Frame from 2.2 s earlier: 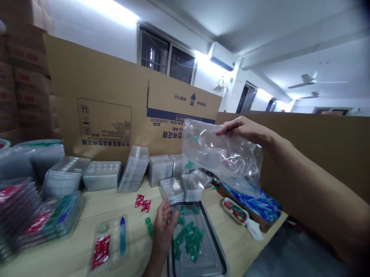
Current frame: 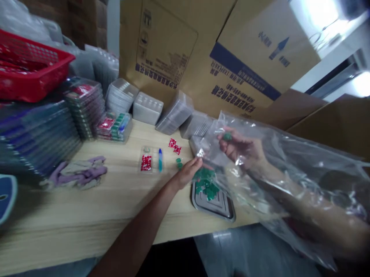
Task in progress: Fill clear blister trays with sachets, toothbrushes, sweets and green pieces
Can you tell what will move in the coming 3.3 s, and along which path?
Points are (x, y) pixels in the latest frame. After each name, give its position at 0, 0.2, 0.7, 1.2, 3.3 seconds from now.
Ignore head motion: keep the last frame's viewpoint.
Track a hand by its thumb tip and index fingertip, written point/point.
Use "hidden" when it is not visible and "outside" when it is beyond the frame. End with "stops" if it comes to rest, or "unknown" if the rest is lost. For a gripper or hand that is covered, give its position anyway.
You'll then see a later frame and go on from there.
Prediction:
large clear plastic bag: (277, 181) (270, 171) (258, 182) (254, 187) (214, 152)
handful of green pieces: (203, 174) (201, 172) (198, 178) (197, 174) (212, 182)
left hand: (202, 159)/(210, 158) (198, 155)/(206, 152) (199, 161)/(209, 161) (193, 159)/(204, 161) (174, 140)/(186, 138)
right hand: (229, 136)/(226, 131) (221, 147)/(220, 146) (209, 178)/(198, 177) (200, 175)/(194, 174) (215, 186)/(205, 184)

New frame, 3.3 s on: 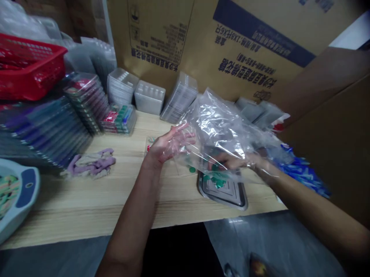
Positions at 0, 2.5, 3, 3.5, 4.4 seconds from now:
large clear plastic bag: (220, 137) outside (267, 219) hidden hidden
left hand: (175, 126)/(188, 124) (281, 186)/(260, 172) (221, 194)/(207, 182) (223, 179)/(222, 177) (228, 157)/(225, 156)
right hand: (221, 173)/(211, 171) outside (255, 210)/(251, 207) (239, 214)/(237, 216) (230, 160)/(224, 157)

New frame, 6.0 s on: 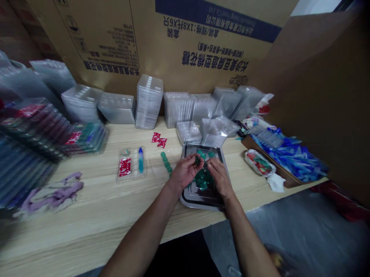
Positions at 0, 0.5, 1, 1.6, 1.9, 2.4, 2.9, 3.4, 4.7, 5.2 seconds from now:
left hand: (198, 158)/(199, 156) (205, 163)/(208, 159) (203, 158)/(201, 160) (202, 164)/(203, 166) (204, 161)/(200, 164) (205, 164)/(202, 163) (197, 167)/(202, 161) (196, 162)/(198, 157) (199, 162)/(202, 160) (204, 162)/(203, 160)

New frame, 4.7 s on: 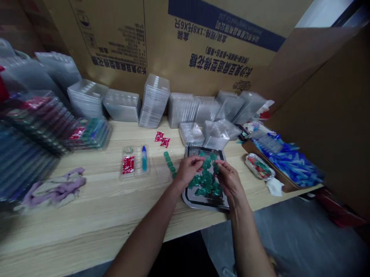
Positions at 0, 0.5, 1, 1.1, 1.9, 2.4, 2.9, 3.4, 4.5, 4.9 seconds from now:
left hand: (203, 163)/(205, 161) (208, 163)/(207, 161) (208, 166)/(208, 161) (205, 163)/(206, 159) (200, 156)/(200, 155) (198, 157)/(197, 155) (204, 157)/(201, 159) (211, 163)/(206, 164) (205, 161)/(204, 159) (195, 153)/(197, 152)
right hand: (217, 163)/(215, 162) (210, 163)/(210, 162) (209, 165)/(208, 163) (208, 166)/(207, 162) (219, 168)/(217, 162) (212, 173)/(207, 166) (214, 167)/(209, 164) (211, 166)/(209, 167) (205, 163)/(207, 168) (201, 187)/(195, 178)

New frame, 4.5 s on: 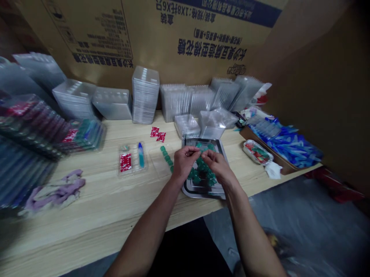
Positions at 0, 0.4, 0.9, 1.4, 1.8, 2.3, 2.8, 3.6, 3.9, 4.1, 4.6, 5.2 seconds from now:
left hand: (201, 152)/(199, 150) (190, 145)/(192, 144) (202, 167)/(206, 167) (202, 156)/(206, 152) (201, 153)/(203, 160) (197, 157)/(205, 153) (203, 155)/(206, 149) (193, 153)/(198, 151) (194, 148)/(195, 147) (199, 150)/(198, 148) (201, 150)/(200, 149) (211, 159)/(211, 157)
right hand: (201, 153)/(204, 159) (199, 177)/(192, 170) (223, 159)/(219, 159) (213, 156)/(211, 153) (214, 153)/(208, 155) (209, 158)/(209, 145) (206, 159)/(207, 142) (225, 155)/(222, 154) (225, 157)/(223, 153) (222, 159)/(219, 153) (215, 156)/(211, 155) (211, 156)/(210, 154)

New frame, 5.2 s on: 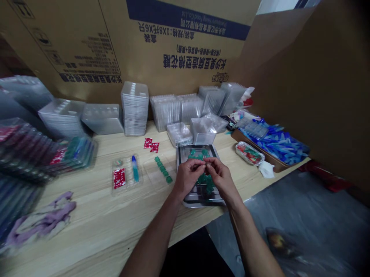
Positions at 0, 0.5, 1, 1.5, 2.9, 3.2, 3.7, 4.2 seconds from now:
left hand: (205, 167)/(206, 164) (199, 164)/(201, 166) (197, 165)/(201, 159) (203, 168)/(204, 161) (197, 165)/(198, 162) (200, 165)/(201, 162) (200, 169)/(201, 163) (202, 167)/(202, 166)

